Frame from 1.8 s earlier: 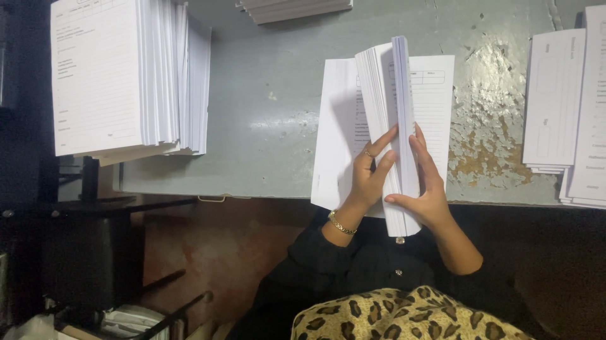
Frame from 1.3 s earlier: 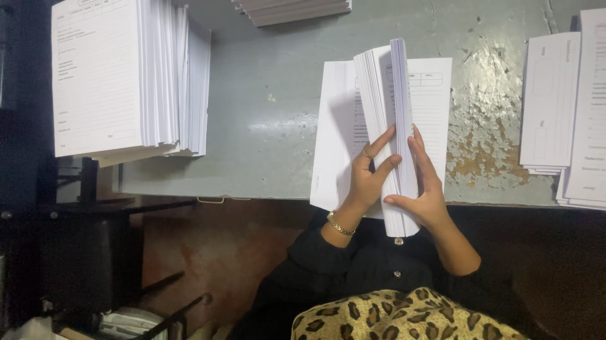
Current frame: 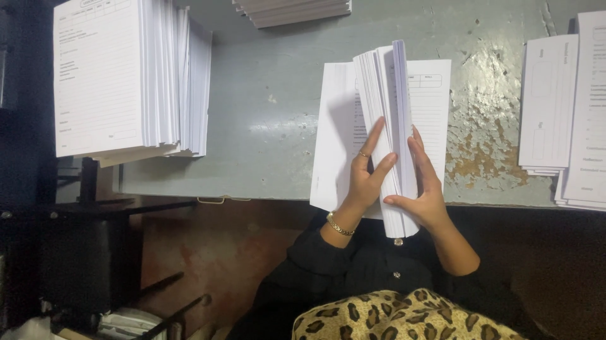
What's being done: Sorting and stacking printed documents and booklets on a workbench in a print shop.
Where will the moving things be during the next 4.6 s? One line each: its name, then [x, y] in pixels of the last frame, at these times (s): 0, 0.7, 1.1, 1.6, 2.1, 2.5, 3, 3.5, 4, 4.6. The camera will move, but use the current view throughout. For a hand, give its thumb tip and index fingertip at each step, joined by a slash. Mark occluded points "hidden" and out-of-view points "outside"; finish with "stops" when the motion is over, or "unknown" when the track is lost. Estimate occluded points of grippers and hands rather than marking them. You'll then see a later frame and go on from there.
left hand: [394, 154]/[382, 118] [401, 159]/[394, 128] [403, 159]/[394, 125] [396, 153]/[395, 127] [400, 155]/[391, 124] [406, 160]/[398, 127] [400, 156]/[390, 122] [398, 156]/[388, 120] [397, 161]/[387, 132] [400, 162]/[387, 132]
right hand: [381, 200]/[414, 134] [380, 202]/[413, 135] [376, 203]/[410, 134] [375, 204]/[409, 134] [379, 204]/[412, 134] [374, 204]/[408, 133] [376, 205]/[408, 134] [375, 204]/[409, 134] [366, 204]/[397, 135] [368, 201]/[398, 134]

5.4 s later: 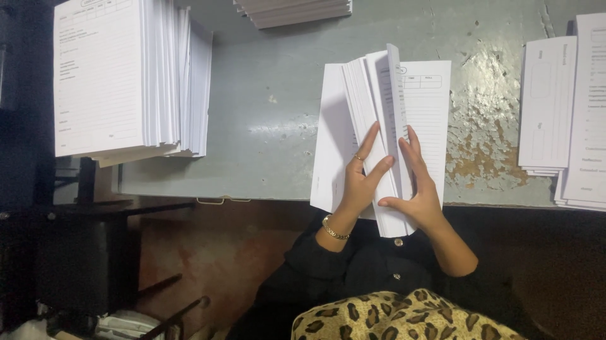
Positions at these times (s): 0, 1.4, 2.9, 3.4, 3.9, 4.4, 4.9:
left hand: [392, 157]/[375, 121] [381, 157]/[376, 136] [382, 155]/[371, 127] [387, 156]/[380, 132] [383, 156]/[371, 126] stops

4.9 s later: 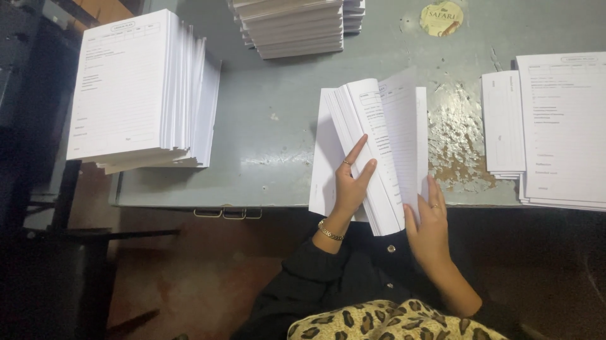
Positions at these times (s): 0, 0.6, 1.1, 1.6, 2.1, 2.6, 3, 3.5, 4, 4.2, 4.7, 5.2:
sheaf of printed forms: [369, 156] [372, 155] [370, 157] [379, 162] [365, 199] [325, 222] [258, 161] [253, 153] [247, 149] [251, 143] [273, 150] [250, 135]
sheaf of printed forms: [414, 153] [414, 153] [414, 153] [414, 153] [414, 153] [414, 153] [414, 153] [414, 153] [414, 153] [414, 153] [414, 153] [365, 160]
left hand: [375, 159]/[364, 134] [377, 160]/[367, 135] [375, 161]/[364, 133] [354, 161]/[348, 131] [325, 230]/[354, 232] [270, 237]/[259, 218] [220, 219]/[193, 209] [227, 198]/[211, 197] [225, 197]/[216, 202] [219, 198]/[217, 200] [268, 192]/[263, 190] [250, 180]/[255, 176]
right hand: [404, 206]/[410, 195] [410, 183]/[423, 156] [377, 186]/[374, 156] [397, 170]/[417, 144] [388, 216]/[399, 184] [400, 209]/[390, 205] [329, 174]/[334, 149] [292, 134]/[298, 105] [290, 141]/[293, 125] [295, 133]/[293, 118] [305, 108]/[309, 93] [428, 191]/[434, 221]

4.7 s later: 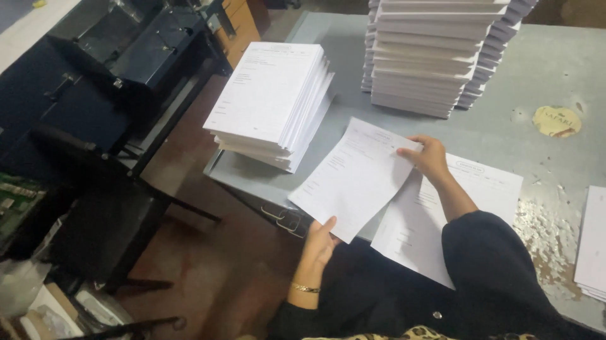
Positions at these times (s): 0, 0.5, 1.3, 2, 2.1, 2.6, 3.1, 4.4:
sheaf of printed forms: [356, 178] [340, 159] stops
sheaf of printed forms: [453, 215] [448, 216] [448, 258] [513, 238] [497, 237] [490, 233] [490, 228] [459, 258]
left hand: [336, 212]/[330, 209] [324, 196]/[327, 195] [397, 269]/[394, 254] [423, 220]/[419, 204] [427, 219]/[419, 197] [416, 212]/[411, 198] [401, 214]/[402, 201] [377, 242]/[396, 260]
right hand: [396, 152]/[404, 141] [501, 270]/[500, 303] [448, 337]/[442, 310] [543, 281]/[570, 271] [530, 266]/[569, 262] [526, 264]/[546, 262] [519, 265]/[538, 259] [487, 314]/[501, 296]

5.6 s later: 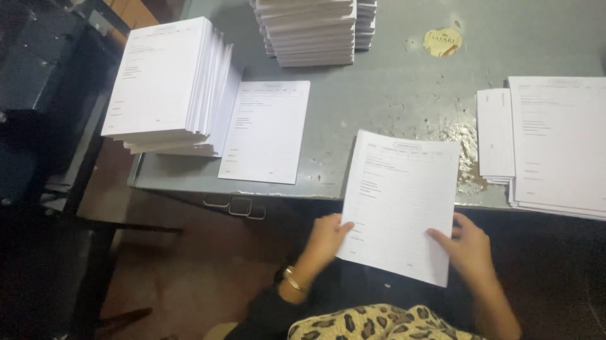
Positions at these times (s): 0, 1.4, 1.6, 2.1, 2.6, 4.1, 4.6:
sheaf of printed forms: [400, 206] [397, 207] [405, 187] [397, 162] [386, 161] [378, 154] [381, 152]
left hand: [352, 223]/[346, 221] [358, 221]/[344, 209] [362, 211]/[348, 199] [392, 147]/[388, 131] [390, 151]/[394, 146] [380, 153]/[393, 145] [381, 156]/[395, 144]
right hand: [431, 231]/[451, 215] [427, 219]/[438, 217] [428, 203]/[445, 208] [416, 177]/[430, 177] [433, 165]/[418, 164] [372, 187]/[409, 142] [377, 192]/[412, 146]

